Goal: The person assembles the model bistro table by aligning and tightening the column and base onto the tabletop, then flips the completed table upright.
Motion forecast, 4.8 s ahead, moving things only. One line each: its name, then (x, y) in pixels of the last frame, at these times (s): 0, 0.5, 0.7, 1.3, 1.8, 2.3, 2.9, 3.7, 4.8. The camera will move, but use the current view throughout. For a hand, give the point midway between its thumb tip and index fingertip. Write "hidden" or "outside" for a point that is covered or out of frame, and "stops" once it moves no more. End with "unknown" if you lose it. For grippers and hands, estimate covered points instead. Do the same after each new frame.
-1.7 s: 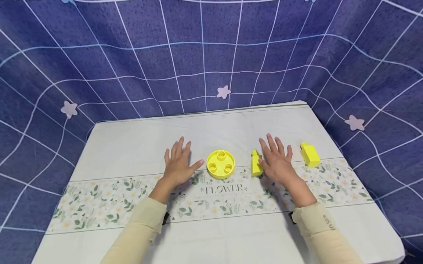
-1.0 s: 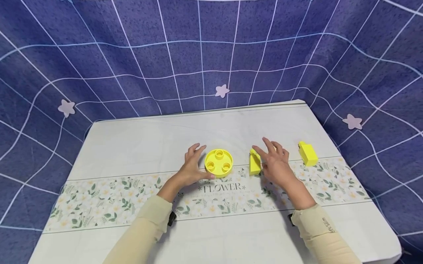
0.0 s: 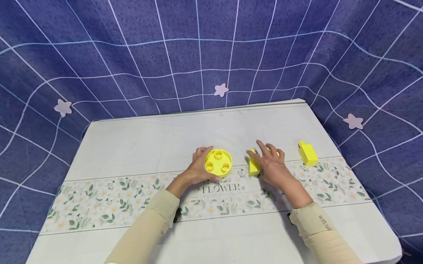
yellow block-shaped table leg: (254, 164) (253, 164) (253, 164) (248, 161) (239, 156) (229, 160) (227, 159) (229, 164) (220, 160)
right hand: (253, 161) (250, 165) (249, 168) (244, 162) (234, 156) (225, 158) (224, 161) (225, 163) (213, 158)

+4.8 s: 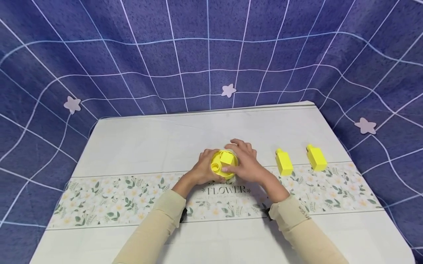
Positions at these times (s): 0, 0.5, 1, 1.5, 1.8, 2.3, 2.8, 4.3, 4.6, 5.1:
yellow block-shaped table leg: (227, 161) (234, 160) (235, 164) (234, 166) (234, 166) (234, 166) (232, 167) (227, 170) stops
yellow block-shaped table leg: (284, 162) (284, 162) (284, 162) (284, 162) (284, 162) (284, 162) (284, 162) (280, 164) (279, 164) (274, 164)
right hand: (219, 159) (227, 158) (233, 165) (230, 165) (230, 164) (252, 157) (275, 153) (278, 160) (277, 163) (270, 164)

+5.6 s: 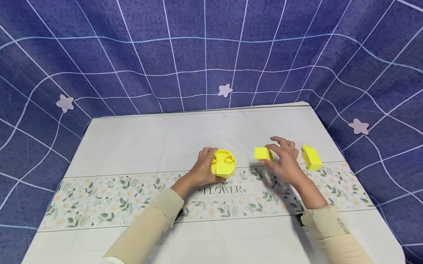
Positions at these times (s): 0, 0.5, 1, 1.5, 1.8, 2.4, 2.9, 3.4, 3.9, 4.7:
yellow block-shaped table leg: (264, 155) (245, 152) (234, 152) (231, 155) (230, 153) (233, 151) (235, 152) (236, 155) (234, 156) (229, 154)
right hand: (258, 155) (241, 152) (231, 151) (229, 154) (228, 157) (228, 149) (230, 147) (232, 149) (229, 156) (224, 153)

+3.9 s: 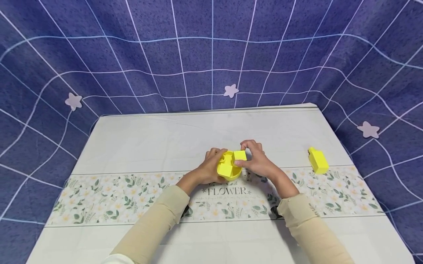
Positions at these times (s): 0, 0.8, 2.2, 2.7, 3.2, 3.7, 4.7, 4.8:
right hand: (234, 157) (229, 154) (235, 150) (236, 153) (236, 154) (245, 147) (283, 146) (288, 146)

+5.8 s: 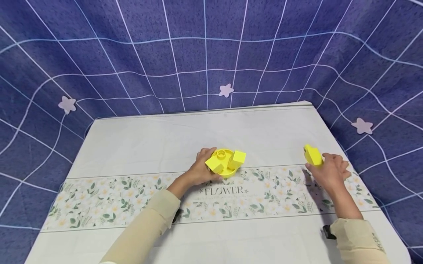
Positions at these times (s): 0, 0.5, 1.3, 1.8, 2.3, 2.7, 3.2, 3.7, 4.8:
yellow block-shaped table leg: (215, 164) (213, 163) (213, 161) (213, 159) (214, 157) (214, 157) (214, 157) (217, 154) (221, 152)
yellow block-shaped table leg: (313, 155) (313, 155) (314, 156) (313, 152) (305, 149) (302, 148) (296, 148) (296, 147) (274, 146)
right hand: (312, 160) (312, 161) (314, 162) (313, 153) (306, 148) (301, 147) (295, 147) (295, 147) (272, 145)

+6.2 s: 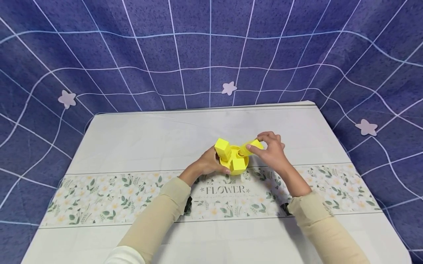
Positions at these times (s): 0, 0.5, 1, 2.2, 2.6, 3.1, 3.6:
yellow block-shaped table leg: (251, 148) (247, 146) (245, 146) (238, 149) (240, 144) (245, 144) (244, 144)
right hand: (247, 145) (240, 144) (240, 144) (235, 146) (235, 140) stops

